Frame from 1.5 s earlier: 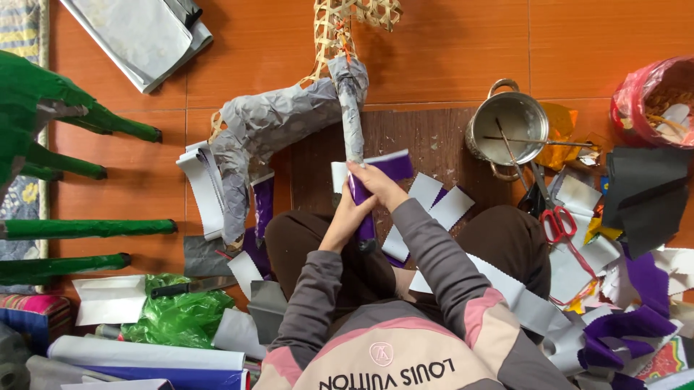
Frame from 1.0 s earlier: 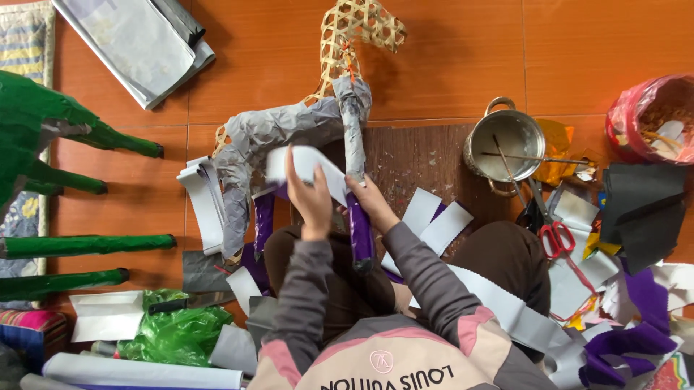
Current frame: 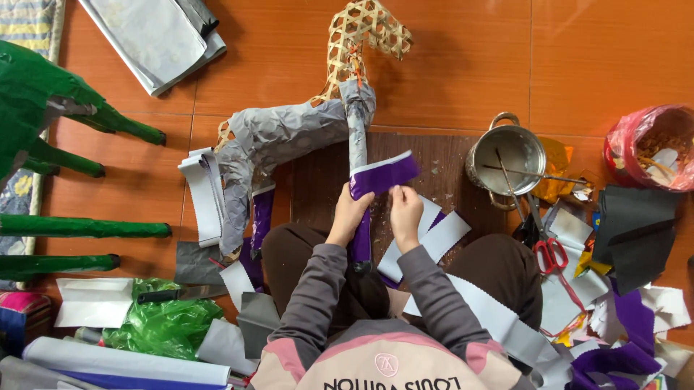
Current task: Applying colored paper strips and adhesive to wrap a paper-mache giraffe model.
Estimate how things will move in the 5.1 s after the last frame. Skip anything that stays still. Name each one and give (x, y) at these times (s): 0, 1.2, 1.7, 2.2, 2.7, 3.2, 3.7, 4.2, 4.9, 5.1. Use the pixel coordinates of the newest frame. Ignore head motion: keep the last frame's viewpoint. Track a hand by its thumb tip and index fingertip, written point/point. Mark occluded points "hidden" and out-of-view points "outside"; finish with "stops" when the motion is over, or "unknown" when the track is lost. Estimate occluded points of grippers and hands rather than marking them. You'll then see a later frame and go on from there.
purple paper strip with white backing: (383, 175) (381, 146) (374, 161) (351, 168) (358, 166) (357, 160) (357, 161) (359, 157) stops
thin wooden glue stick: (507, 179) (507, 179) (507, 179) (507, 179) (507, 179) (526, 183) (485, 190) (379, 174) (369, 188) (369, 166)
left hand: (372, 194)/(363, 184) (368, 148)/(350, 122) (372, 170)/(364, 166) (377, 183)/(348, 156) (350, 156)/(351, 156) (352, 153)/(346, 152) (347, 145)/(351, 137) (339, 144)/(355, 137) (331, 146)/(357, 137) (333, 147)/(357, 138)
right hand: (389, 187)/(385, 192) (369, 161)/(367, 168) (381, 170)/(380, 172) (354, 150)/(352, 161) (370, 153)/(374, 148) (511, 195)/(511, 191) (479, 206)/(469, 202) (397, 202)/(391, 185) (392, 223)/(383, 200) (387, 199)/(377, 182)

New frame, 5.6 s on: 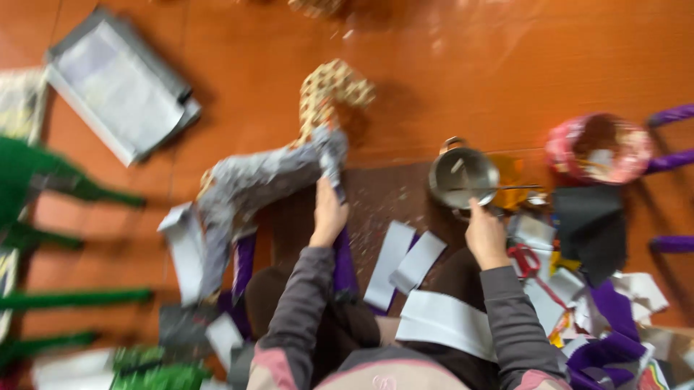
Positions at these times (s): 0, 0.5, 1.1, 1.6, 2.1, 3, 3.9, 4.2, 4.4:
paper-mache giraffe model: (287, 170) (289, 166) (289, 160) (293, 164) (295, 168) (333, 129) (340, 143) stops
purple paper strip with white backing: hidden hidden (340, 190) (340, 187) (355, 168) (389, 127) hidden hidden hidden
left hand: (341, 201)/(325, 176) (338, 196)/(321, 175) (344, 186)/(324, 157) (355, 191)/(348, 186) (341, 194)/(331, 162) (311, 229)/(306, 215) (299, 251)/(297, 247) stops
right hand: (473, 219)/(470, 199) (349, 257)/(336, 248) (343, 250)/(328, 258) (330, 262)/(334, 247) (335, 259)/(336, 246) (446, 164)/(436, 169) (397, 140)/(405, 138) (388, 146)/(406, 134) (394, 137)/(404, 133)

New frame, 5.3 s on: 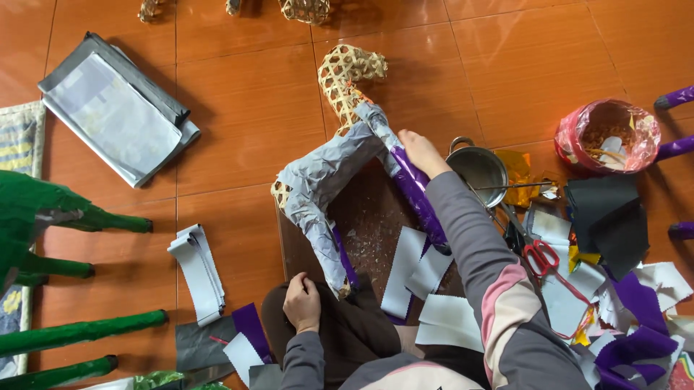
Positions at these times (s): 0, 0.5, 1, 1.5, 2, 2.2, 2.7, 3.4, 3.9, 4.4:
paper-mache giraffe model: (337, 160) (335, 157) (336, 167) (318, 152) (318, 158) (321, 160) (321, 160) (334, 155) (330, 157) (297, 146)
purple paper strip with white backing: (398, 155) (400, 157) (403, 160) (368, 144) (369, 147) (381, 145) (386, 152) (397, 147) (395, 148) (369, 142)
small black paper sheet: hidden hidden hidden (617, 203) (626, 193) (630, 219) (366, 302) (329, 287) (285, 321) (323, 308)
left hand: (305, 277)/(303, 272) (304, 275)/(302, 271) (302, 278)/(300, 273) (300, 290)/(294, 294) (301, 292)/(296, 294) (314, 287)/(310, 286) (353, 302)/(350, 286) (306, 285)/(318, 276) (274, 333)/(280, 325) (303, 311)/(309, 301)
right hand: (400, 132)/(406, 137) (387, 132)/(395, 149) (452, 126)/(446, 130) (581, 216)/(590, 215) (600, 212)/(606, 216) (583, 234)/(581, 244) (372, 289)/(373, 271) (350, 265)/(346, 246) (330, 261)/(333, 237) (338, 281)/(331, 282)

